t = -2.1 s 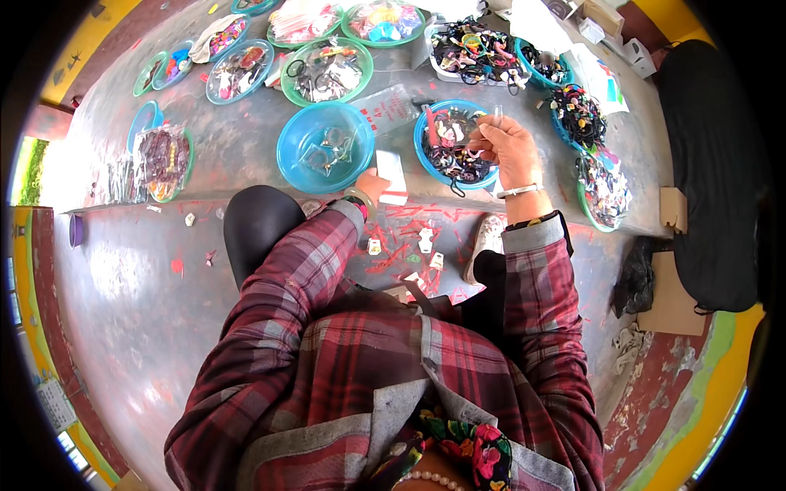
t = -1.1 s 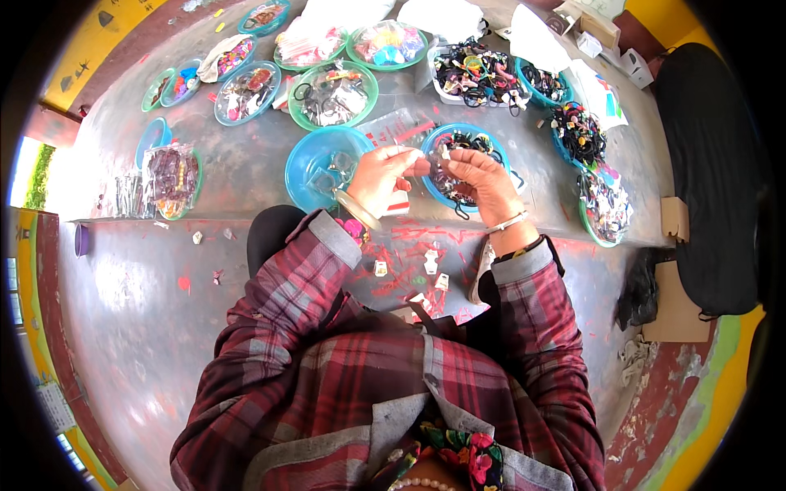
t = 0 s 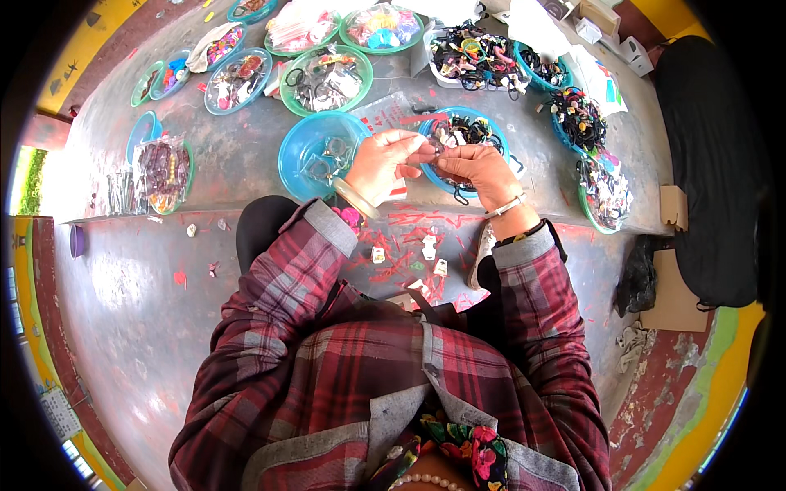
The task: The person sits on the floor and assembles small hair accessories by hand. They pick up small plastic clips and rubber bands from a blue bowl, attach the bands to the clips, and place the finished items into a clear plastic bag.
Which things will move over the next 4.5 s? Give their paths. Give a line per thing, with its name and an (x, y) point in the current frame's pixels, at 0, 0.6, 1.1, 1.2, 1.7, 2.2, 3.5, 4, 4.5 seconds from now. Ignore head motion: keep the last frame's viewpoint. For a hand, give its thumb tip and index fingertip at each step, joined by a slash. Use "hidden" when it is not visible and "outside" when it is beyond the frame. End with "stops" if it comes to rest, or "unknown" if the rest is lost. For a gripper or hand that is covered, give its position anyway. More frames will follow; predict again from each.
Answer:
small clear plastic bag: (436, 156) (426, 148) (439, 152) (439, 152) (440, 150) (444, 146) (434, 143) (432, 142) (453, 138)
left hand: (418, 139)/(425, 138) (414, 138)/(431, 142) (428, 153)/(435, 157) (427, 151)/(434, 154) (425, 149)/(436, 150) (433, 155)/(443, 156) (420, 153)/(417, 151) (419, 146)/(417, 144) (440, 155)/(433, 136)
right hand: (443, 159)/(440, 156) (439, 156)/(446, 138) (452, 156)/(448, 155) (451, 156)/(447, 154) (447, 156)/(450, 155) (454, 152)/(452, 148) (434, 148)/(428, 141) (434, 146)/(419, 145) (456, 137)/(448, 137)

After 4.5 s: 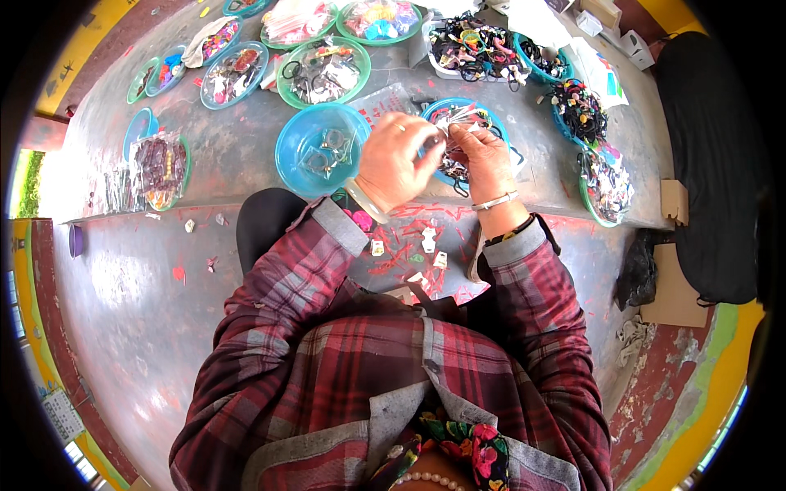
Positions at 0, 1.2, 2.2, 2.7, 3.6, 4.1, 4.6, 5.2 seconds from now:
small clear plastic bag: (452, 129) (443, 131) (433, 147) (431, 135) (436, 136) (436, 138) (422, 134) (427, 138)
left hand: (438, 146)/(431, 127) (419, 131)/(425, 129) (421, 147)/(425, 141) (415, 125)/(425, 128) (420, 128)/(440, 127) (417, 125)/(439, 129) (406, 118)/(422, 123) (424, 139)/(430, 133)
right hand: (454, 128)/(447, 128) (465, 120)/(473, 109) (444, 155)/(440, 145) (459, 132)/(448, 131) (459, 136)/(441, 143) (461, 135)/(439, 140) (456, 141)/(444, 136) (438, 163)/(432, 156)

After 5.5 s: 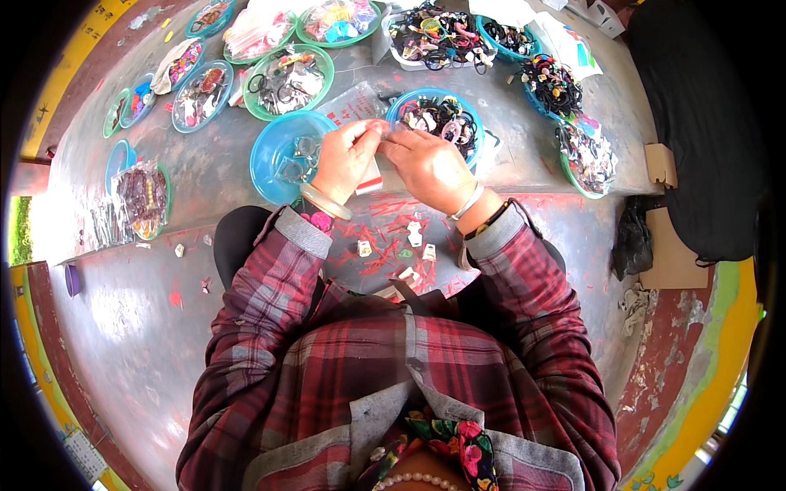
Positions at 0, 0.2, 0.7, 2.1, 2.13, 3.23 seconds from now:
small clear plastic bag: (384, 133) (373, 118) (388, 123) (405, 146) (405, 146) (386, 129)
pink hair tie: (452, 131) (452, 132) (453, 132) (401, 134) (401, 135) (388, 135)
left hand: (378, 127)/(384, 124) (364, 123)/(369, 119) (371, 128)/(372, 123) (392, 144)/(400, 143) (393, 146)/(401, 145) (368, 114)/(384, 109)
right hand: (403, 157)/(387, 146) (447, 107)/(440, 99) (454, 128)/(465, 132) (419, 132)/(412, 122) (418, 133)/(411, 123) (404, 135)/(408, 124)

